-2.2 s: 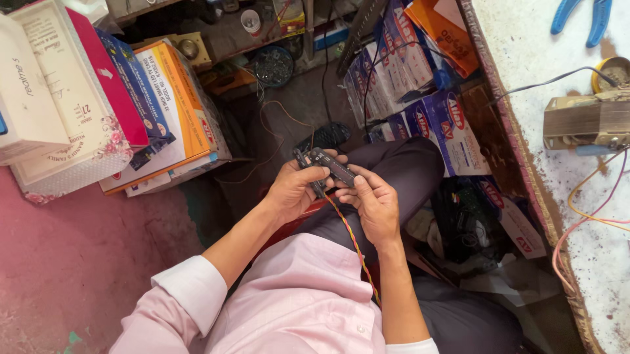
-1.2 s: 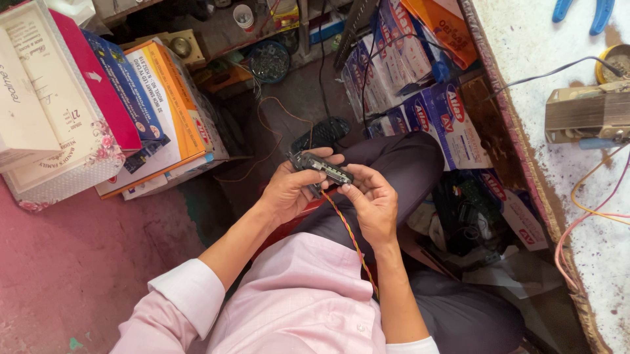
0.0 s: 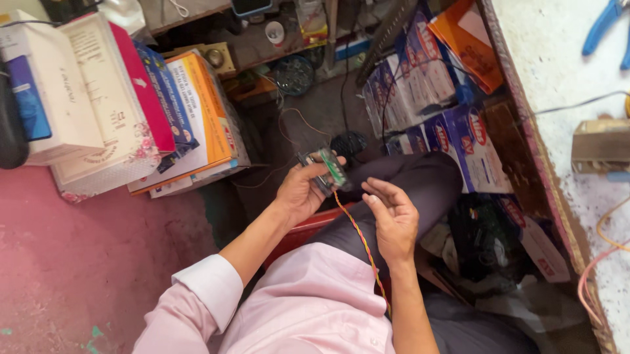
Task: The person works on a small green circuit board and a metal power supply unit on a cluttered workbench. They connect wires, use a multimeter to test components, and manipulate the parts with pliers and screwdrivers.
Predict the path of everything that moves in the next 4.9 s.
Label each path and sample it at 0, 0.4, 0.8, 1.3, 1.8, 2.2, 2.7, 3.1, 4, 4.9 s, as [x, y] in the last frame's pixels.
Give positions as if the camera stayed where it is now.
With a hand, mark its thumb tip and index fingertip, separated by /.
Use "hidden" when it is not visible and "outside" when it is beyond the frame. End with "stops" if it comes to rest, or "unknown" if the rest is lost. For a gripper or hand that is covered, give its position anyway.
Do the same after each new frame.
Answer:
small black module with green circuit board: [327, 169] [277, 112] [211, 19] outside outside outside outside outside hidden hidden
twisted red and yellow wire: [363, 242] [363, 242] [363, 242] [363, 242] [363, 242] [363, 242] [363, 242] [363, 242] [401, 311] [470, 308]
left hand: [327, 166]/[328, 155] [275, 109]/[276, 96] [211, 3]/[202, 1] outside outside outside [430, 257]/[445, 235] [422, 248]/[434, 187] [394, 312]/[405, 307] [387, 225]/[403, 211]
right hand: [370, 198]/[374, 182] [375, 199]/[373, 186] [378, 195]/[375, 186] [379, 193]/[373, 185] [377, 196]/[374, 187] [376, 195]/[372, 186] [424, 204]/[381, 184] [530, 280]/[450, 204] [408, 334]/[409, 320] outside

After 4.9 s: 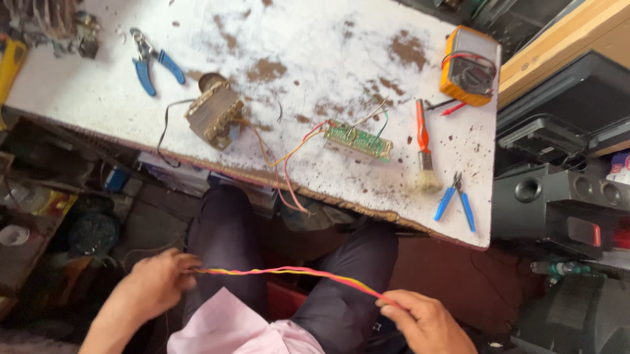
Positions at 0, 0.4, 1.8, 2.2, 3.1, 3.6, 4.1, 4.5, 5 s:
twisted red and yellow wire: [287, 269] [284, 275] hidden [263, 125] [292, 152] [290, 155] [284, 156] [282, 157] [349, 108]
left hand: [198, 281]/[203, 259] [277, 290]/[283, 274] [280, 193]/[289, 184] [273, 120]/[287, 105] [350, 101]/[356, 100] [361, 104]/[362, 102] [365, 105]/[362, 108] [363, 116]/[359, 117] [366, 111]/[367, 108]
right hand: [387, 308]/[381, 297] [298, 281]/[301, 272] [322, 161]/[315, 157] [389, 135]/[386, 135] [363, 107]/[364, 105] [362, 107]/[361, 113] [385, 115]/[368, 95] [377, 115]/[382, 117] [392, 110]/[386, 96]

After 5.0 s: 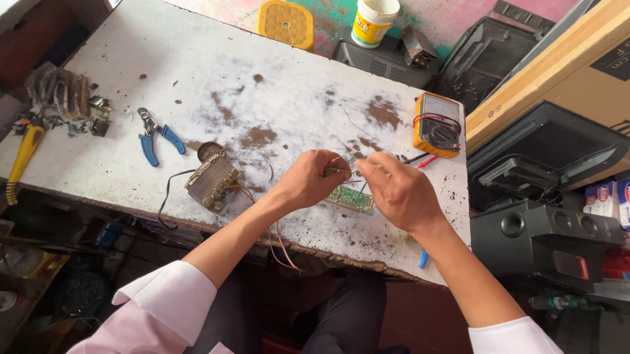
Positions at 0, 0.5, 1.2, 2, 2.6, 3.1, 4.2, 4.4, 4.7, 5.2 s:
twisted red and yellow wire: [333, 169] [341, 174] [267, 231] [266, 232] [264, 231] [262, 229] hidden hidden [319, 183] [284, 195]
long green circuit board: [348, 199] [348, 199] [333, 195] [330, 193] [333, 200] stops
left hand: [347, 175]/[348, 171] [344, 179]/[345, 176] [325, 172]/[329, 171] [323, 165]/[322, 159] [326, 174]/[327, 172] [331, 179]/[330, 179] [338, 181]/[338, 175] [333, 184]/[333, 177] [334, 183]/[329, 175] [283, 212]/[265, 210]
right hand: [369, 175]/[363, 163] [355, 169]/[354, 182] [345, 175]/[338, 173] [331, 177]/[332, 177] [330, 178]/[329, 177] [347, 181]/[337, 167] [357, 177]/[354, 165] [348, 185]/[342, 174] [347, 169]/[347, 178] [360, 160]/[361, 167]

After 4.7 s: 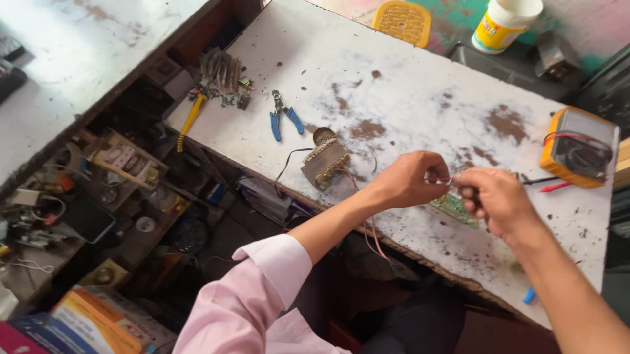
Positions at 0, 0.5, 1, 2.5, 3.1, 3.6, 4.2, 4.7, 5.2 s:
twisted red and yellow wire: [435, 181] [395, 186] [354, 144] [306, 148] [400, 166] [388, 163] [367, 158] stops
left hand: [444, 185]/[438, 177] [389, 202]/[369, 197] [303, 152]/[308, 145] [300, 148]/[303, 143] [300, 151]/[303, 146] [301, 161]/[302, 154] [258, 155]/[258, 152] [264, 143]/[264, 135] [312, 141]/[334, 131]
right hand: [459, 175]/[457, 184] [475, 168]/[474, 176] [473, 161]/[467, 168] [307, 186]/[350, 150] [311, 176]/[346, 152] [308, 179]/[342, 153] [323, 302]/[340, 170] [298, 312]/[295, 273] [379, 335]/[382, 313]

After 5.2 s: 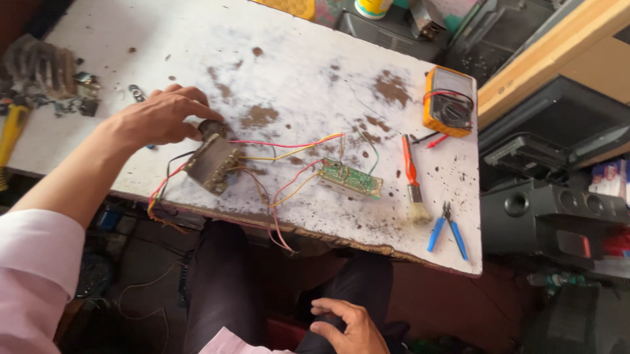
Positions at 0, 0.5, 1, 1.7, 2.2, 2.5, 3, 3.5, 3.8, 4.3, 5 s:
small round flux tin: [212, 129] [210, 103] stops
left hand: [197, 140]/[222, 124] [187, 97]/[181, 76] [352, 318]/[358, 303] [305, 302]/[309, 291] [302, 297]/[308, 288] [370, 227]/[369, 206] [397, 137]/[398, 137] [406, 140]/[401, 146] [408, 143]/[403, 147] [403, 146]/[412, 125] [412, 138]/[405, 141]
right hand: [312, 325]/[313, 300] [333, 289]/[333, 278] [362, 274]/[305, 273] [390, 166]/[394, 162] [376, 140]/[374, 145] [385, 146]/[384, 145] [413, 144]/[403, 146] [414, 126]/[409, 131] [436, 124]/[427, 127] [425, 134]/[412, 132] [413, 132]/[411, 132]

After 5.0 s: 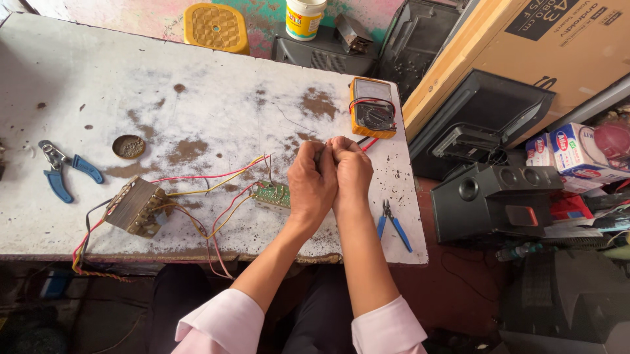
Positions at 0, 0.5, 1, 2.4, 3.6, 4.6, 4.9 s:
small cutting pliers with thin blue handles: [390, 222] [390, 222] [390, 222] [401, 194] [350, 177] stops
left hand: [329, 148]/[325, 152] [328, 146]/[323, 151] [328, 150]/[327, 151] [337, 149]/[339, 153] [336, 160]/[339, 157] [339, 163]/[340, 159] [341, 169]/[341, 162]
right hand: [336, 142]/[334, 142] [341, 139]/[338, 141] [387, 130]/[382, 128] [391, 193]/[387, 187] [341, 173]/[347, 178] [343, 173]/[352, 181] [343, 175]/[345, 179]

